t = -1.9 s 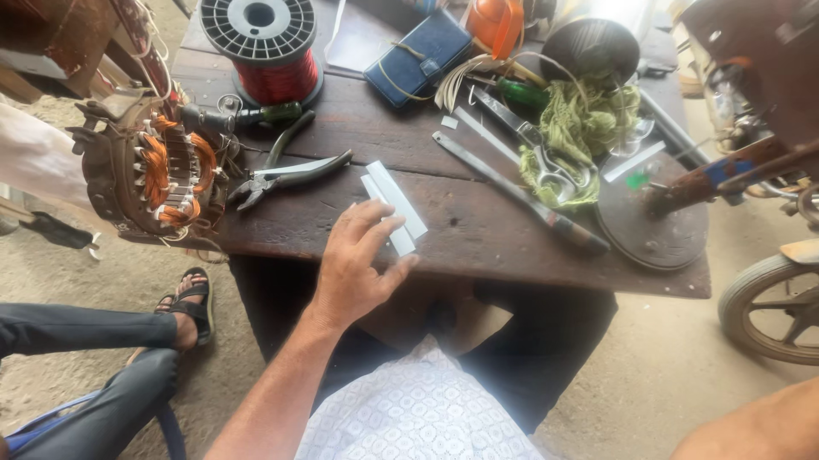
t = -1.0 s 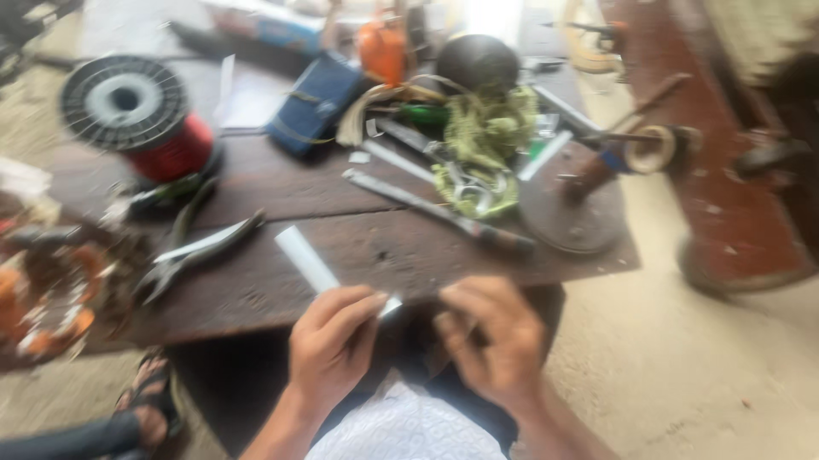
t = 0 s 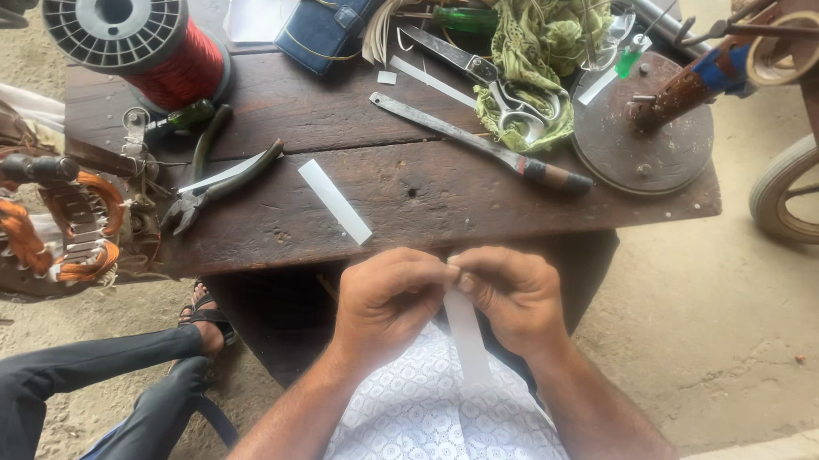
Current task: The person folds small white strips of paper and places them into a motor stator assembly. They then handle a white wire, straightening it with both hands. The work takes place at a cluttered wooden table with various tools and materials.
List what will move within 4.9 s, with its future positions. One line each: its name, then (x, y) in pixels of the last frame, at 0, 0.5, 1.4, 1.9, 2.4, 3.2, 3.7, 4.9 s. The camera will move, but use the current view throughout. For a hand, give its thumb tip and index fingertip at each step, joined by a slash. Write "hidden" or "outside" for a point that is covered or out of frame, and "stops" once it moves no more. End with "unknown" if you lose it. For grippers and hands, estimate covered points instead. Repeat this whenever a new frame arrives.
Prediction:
white paper strip: (466, 332) (459, 342) (454, 334) (437, 320) (423, 302) (426, 338) (430, 290) (440, 327)
left hand: (444, 284)/(453, 274) (442, 291)/(449, 284) (444, 292)/(445, 280) (445, 298)/(440, 295) (425, 283)/(418, 281) (442, 308)/(433, 303) (433, 284)/(423, 284) (427, 276)/(430, 271)
right hand: (465, 284)/(455, 265) (460, 286)/(452, 274) (458, 285)/(453, 271) (456, 292)/(452, 282) (448, 273)/(439, 261) (442, 301)/(437, 288) (451, 265)/(451, 260) (443, 272)/(431, 261)

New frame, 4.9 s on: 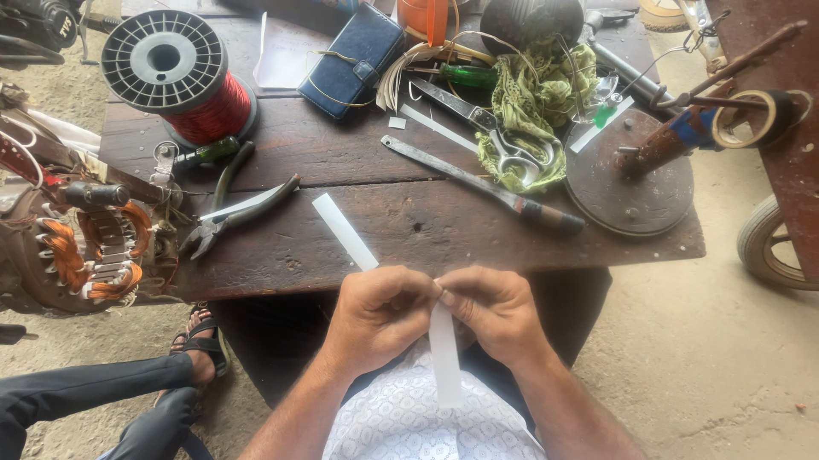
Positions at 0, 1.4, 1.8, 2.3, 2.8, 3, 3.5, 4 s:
white paper strip: (444, 353) (445, 345) (436, 308) (423, 353) (421, 356) (423, 353) (440, 302) (444, 304)
left hand: (432, 304)/(435, 299) (444, 305)/(442, 301) (433, 295)/(428, 303) (430, 313)/(436, 320) (437, 316)/(435, 323) (434, 300)/(426, 309) (433, 299)/(431, 280) (424, 301)/(431, 297)
right hand: (447, 300)/(436, 289) (451, 302)/(445, 295) (446, 295)/(448, 295) (447, 319)/(437, 308) (440, 312)/(442, 305) (442, 302)/(444, 297) (445, 296)/(437, 283) (444, 316)/(447, 288)

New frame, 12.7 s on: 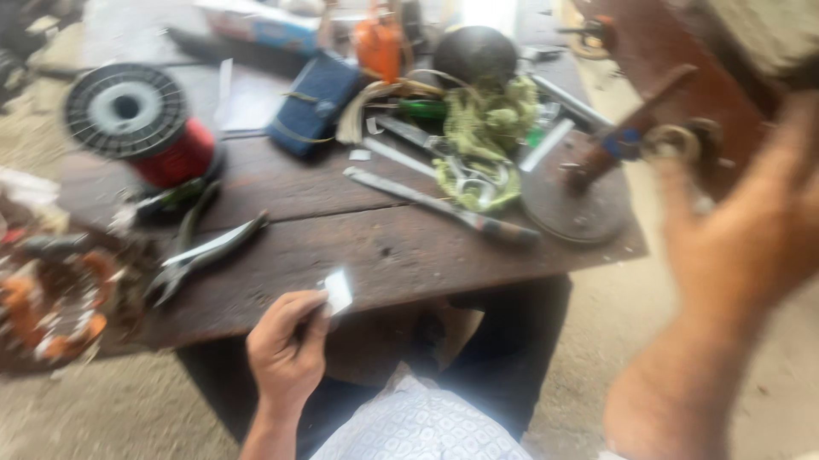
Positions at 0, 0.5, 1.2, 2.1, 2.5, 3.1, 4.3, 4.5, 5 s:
white paper strip: (337, 293) (346, 308) (404, 389) (415, 392) (425, 399) (422, 401) (426, 400) (419, 380) (402, 373)
left hand: (329, 308)/(326, 297) (316, 294)/(312, 285) (368, 344)/(372, 328) (406, 350)/(409, 336) (398, 356)/(403, 340) (399, 353)/(402, 337) (415, 354)/(412, 345) (415, 356)/(410, 353) (395, 341)/(389, 345)
right hand: (672, 183)/(747, 161) (648, 176)/(726, 147) (423, 350)/(415, 325) (418, 346)/(412, 335) (417, 342)/(412, 333) (423, 347)/(416, 334) (420, 352)/(418, 344) (421, 353)/(422, 345) (414, 332)/(417, 326)

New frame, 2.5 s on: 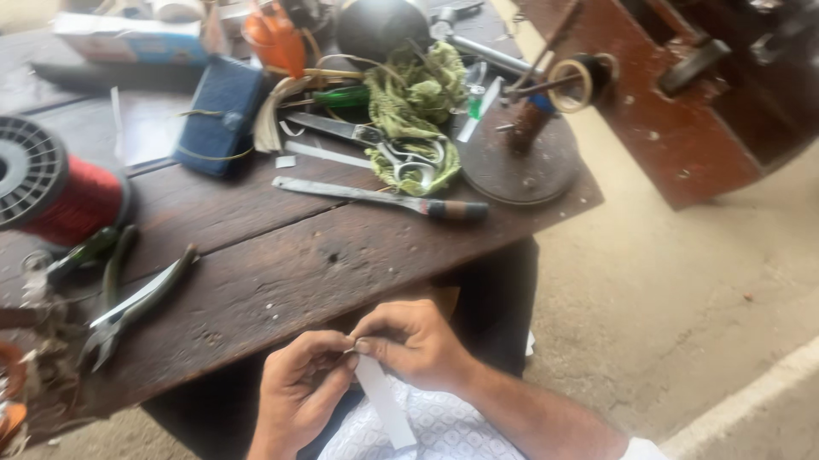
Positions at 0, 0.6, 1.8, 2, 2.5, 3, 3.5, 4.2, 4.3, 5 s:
white paper strip: (384, 401) (381, 405) (382, 403) (370, 386) (353, 383) (365, 392) (358, 402) (349, 311) (372, 310) (385, 380)
left hand: (351, 365)/(351, 347) (351, 361)/(350, 344) (360, 360)/(357, 352) (360, 363)/(355, 362) (336, 355)/(331, 359) (360, 375)/(363, 375) (364, 368)/(361, 370) (355, 355)/(352, 343) (372, 360)/(371, 346) (352, 343)/(355, 335)
right hand: (360, 348)/(355, 339) (367, 352)/(359, 340) (366, 357)/(364, 349) (367, 358)/(367, 349) (360, 337)/(363, 329) (365, 380)/(357, 372) (370, 362)/(367, 355) (378, 301)/(362, 298) (381, 296)/(369, 284) (371, 336)/(358, 326)

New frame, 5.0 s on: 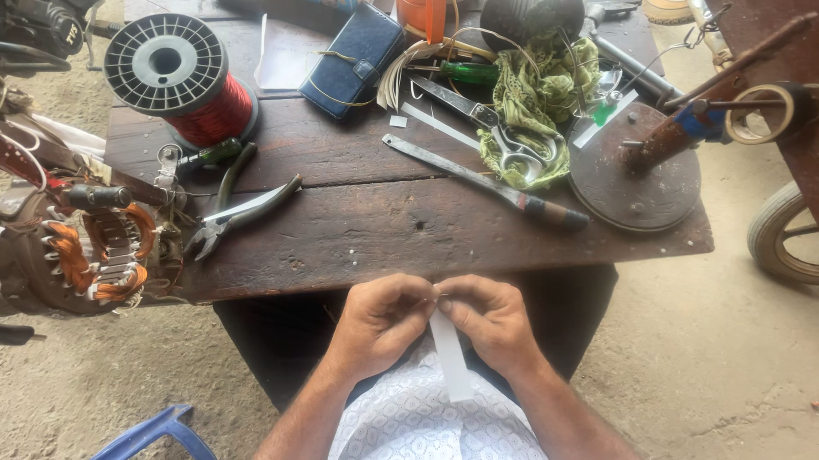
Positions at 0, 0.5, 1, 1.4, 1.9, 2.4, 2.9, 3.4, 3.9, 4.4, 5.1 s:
white paper strip: (449, 353) (447, 353) (446, 359) (444, 352) (444, 358) (432, 351) (414, 325) (403, 370) (404, 368) (427, 305) (453, 326)
left hand: (427, 307)/(434, 301) (430, 309)/(434, 301) (427, 317)/(430, 312) (429, 312)/(432, 299) (433, 316)/(433, 311) (434, 318)/(427, 321) (405, 305)/(405, 308) (421, 338)/(423, 342) (425, 322)/(413, 333) (425, 302)/(428, 289) (427, 326)/(431, 318)
right hand: (444, 307)/(434, 294) (446, 309)/(438, 293) (444, 312)/(434, 299) (446, 311)/(438, 298) (444, 314)/(438, 304) (440, 314)/(442, 313) (441, 296)/(437, 290) (426, 337)/(424, 326) (434, 321)/(432, 317) (458, 303)/(444, 290) (461, 330)/(461, 316)

